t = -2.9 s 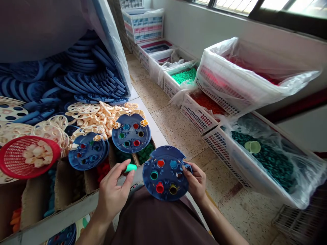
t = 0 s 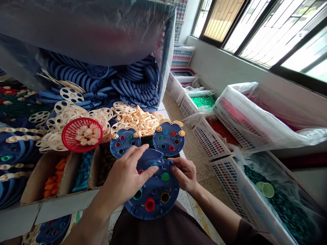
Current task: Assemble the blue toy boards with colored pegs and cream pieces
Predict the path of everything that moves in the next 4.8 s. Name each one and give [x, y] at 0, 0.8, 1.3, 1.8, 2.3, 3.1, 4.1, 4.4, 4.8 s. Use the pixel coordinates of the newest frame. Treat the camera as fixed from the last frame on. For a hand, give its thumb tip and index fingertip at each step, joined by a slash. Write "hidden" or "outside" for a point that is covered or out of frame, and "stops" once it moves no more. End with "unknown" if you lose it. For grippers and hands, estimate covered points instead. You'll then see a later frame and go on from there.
blue toy board: [152, 185] [166, 165] [167, 165] [166, 166] [166, 164] [168, 165] [163, 168] [164, 174] [152, 173]
green peg: [165, 177] [179, 165] [179, 166] [178, 166] [180, 164] [182, 165] [175, 168] [178, 171] [166, 169]
left hand: [156, 165]/[149, 145] [145, 172]/[145, 158] [148, 175]/[157, 167] [155, 171]/[144, 179] [162, 182]/[161, 177] [161, 183]/[167, 178] [158, 168]/[155, 153] [156, 157]/[151, 148] [135, 131]/[136, 132]
right hand: [171, 166]/[166, 164] [186, 166]/[180, 162] [185, 165]/[180, 158] [184, 165]/[179, 158] [186, 163]/[180, 159] [188, 165]/[182, 159] [181, 167]/[176, 158] [183, 169]/[178, 162] [172, 164]/[165, 159]

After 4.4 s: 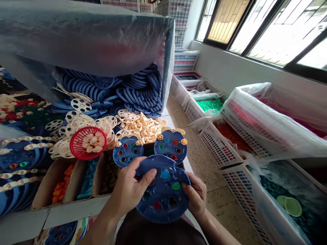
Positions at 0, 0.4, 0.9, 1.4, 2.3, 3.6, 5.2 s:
blue toy board: [161, 189] [150, 186] [112, 179] [116, 177] [115, 181] [119, 173] [115, 178]
green peg: [176, 186] [164, 183] [123, 188] [130, 180] [133, 176] [133, 170] [130, 173]
cream bow-shaped strip: hidden hidden hidden hidden [115, 143] [125, 142] [118, 149]
left hand: [154, 170]/[149, 159] [135, 141]/[136, 141] [139, 128]/[139, 125] [133, 121]/[130, 124] [107, 146]/[118, 149] [125, 145]/[121, 153] unknown
right hand: [183, 184]/[177, 177] [171, 178]/[164, 171] [131, 182]/[135, 177] [137, 175]/[138, 171] [139, 169]/[134, 169] [139, 166]/[136, 162] [136, 167]/[134, 165]

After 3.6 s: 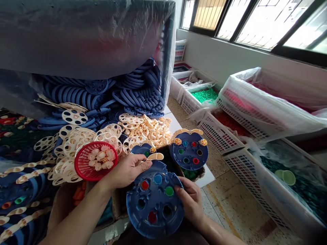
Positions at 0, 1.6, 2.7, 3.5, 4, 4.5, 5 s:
blue toy board: [155, 199] [150, 204] [151, 208] [149, 208] [153, 205] [152, 206] [151, 209]
green peg: [169, 191] [166, 194] [166, 199] [165, 198] [169, 197] [167, 198] [167, 200]
cream bow-shaped strip: [149, 158] [141, 167] [141, 170] [140, 168] [145, 166] [143, 167] [141, 170]
cream knob: hidden hidden [124, 208] [120, 198] [128, 193] [126, 195] [124, 200]
cream knob: hidden hidden hidden hidden hidden [96, 156] [91, 165]
right hand: [175, 184]/[169, 180] [170, 186]/[167, 184] [171, 191]/[166, 192] [171, 190]/[165, 190] [173, 190]/[169, 186] [172, 190]/[168, 186] [171, 192]/[166, 190]

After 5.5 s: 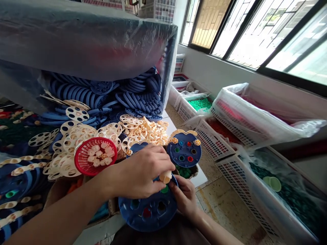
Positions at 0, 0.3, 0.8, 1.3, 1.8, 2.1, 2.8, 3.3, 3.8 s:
blue toy board: [148, 197] [148, 197] [144, 201] [147, 196] [148, 185] [129, 159] [142, 158] stops
green peg: [164, 189] [163, 188] [160, 189] [164, 188] [161, 183] [139, 157] [149, 159] stops
cream bow-shaped strip: hidden hidden hidden [142, 159] [147, 153] hidden hidden hidden hidden
cream knob: [125, 187] [124, 186] [118, 191] [121, 189] [126, 171] hidden hidden hidden [128, 152]
cream knob: [166, 176] [164, 174] [160, 172] [164, 172] [166, 168] [142, 144] [153, 149] stops
left hand: [165, 183]/[172, 180] [164, 179]/[165, 181] [158, 179]/[160, 176] [154, 174]/[161, 159] [137, 168]/[138, 158] [121, 145]/[120, 145] [135, 147]/[133, 143] [146, 164]/[143, 157] [146, 164]/[146, 167]
right hand: [169, 181]/[163, 181] [169, 181]/[162, 180] [166, 182]/[157, 183] [171, 181]/[163, 183] [169, 179]/[163, 180] [177, 177]/[172, 182] [175, 182]/[171, 188] stops

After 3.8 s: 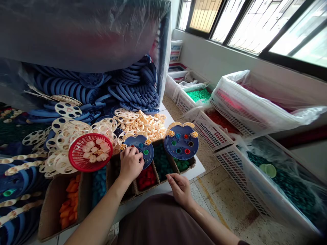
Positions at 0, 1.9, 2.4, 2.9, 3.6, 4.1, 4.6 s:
blue toy board: hidden outside outside outside [125, 192] [125, 186] [123, 184]
left hand: [142, 158]/[142, 161] outside outside outside [98, 204]/[106, 190] [103, 155]/[102, 154] [103, 157]/[105, 155]

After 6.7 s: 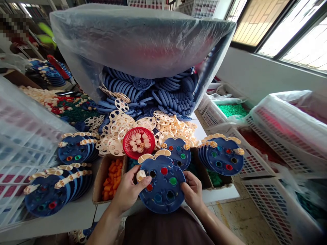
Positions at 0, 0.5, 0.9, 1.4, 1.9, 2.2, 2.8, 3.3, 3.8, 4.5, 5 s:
cream knob: [141, 176] [141, 175] [140, 174] [140, 173] [142, 174] [145, 173] [148, 172] [148, 172] [145, 172] [142, 177] [140, 180]
cream knob: hidden hidden hidden hidden hidden hidden hidden [140, 141] [135, 143] [156, 159] [173, 171]
left hand: [150, 175]/[150, 167] [151, 175]/[150, 167] [148, 172]/[149, 167] [147, 171]/[151, 165] [140, 164]/[150, 162] [142, 147]/[140, 145] [146, 148]/[149, 147] [143, 143]/[140, 139] [138, 141]/[138, 137] [181, 171]/[185, 174] [178, 183]/[176, 168]

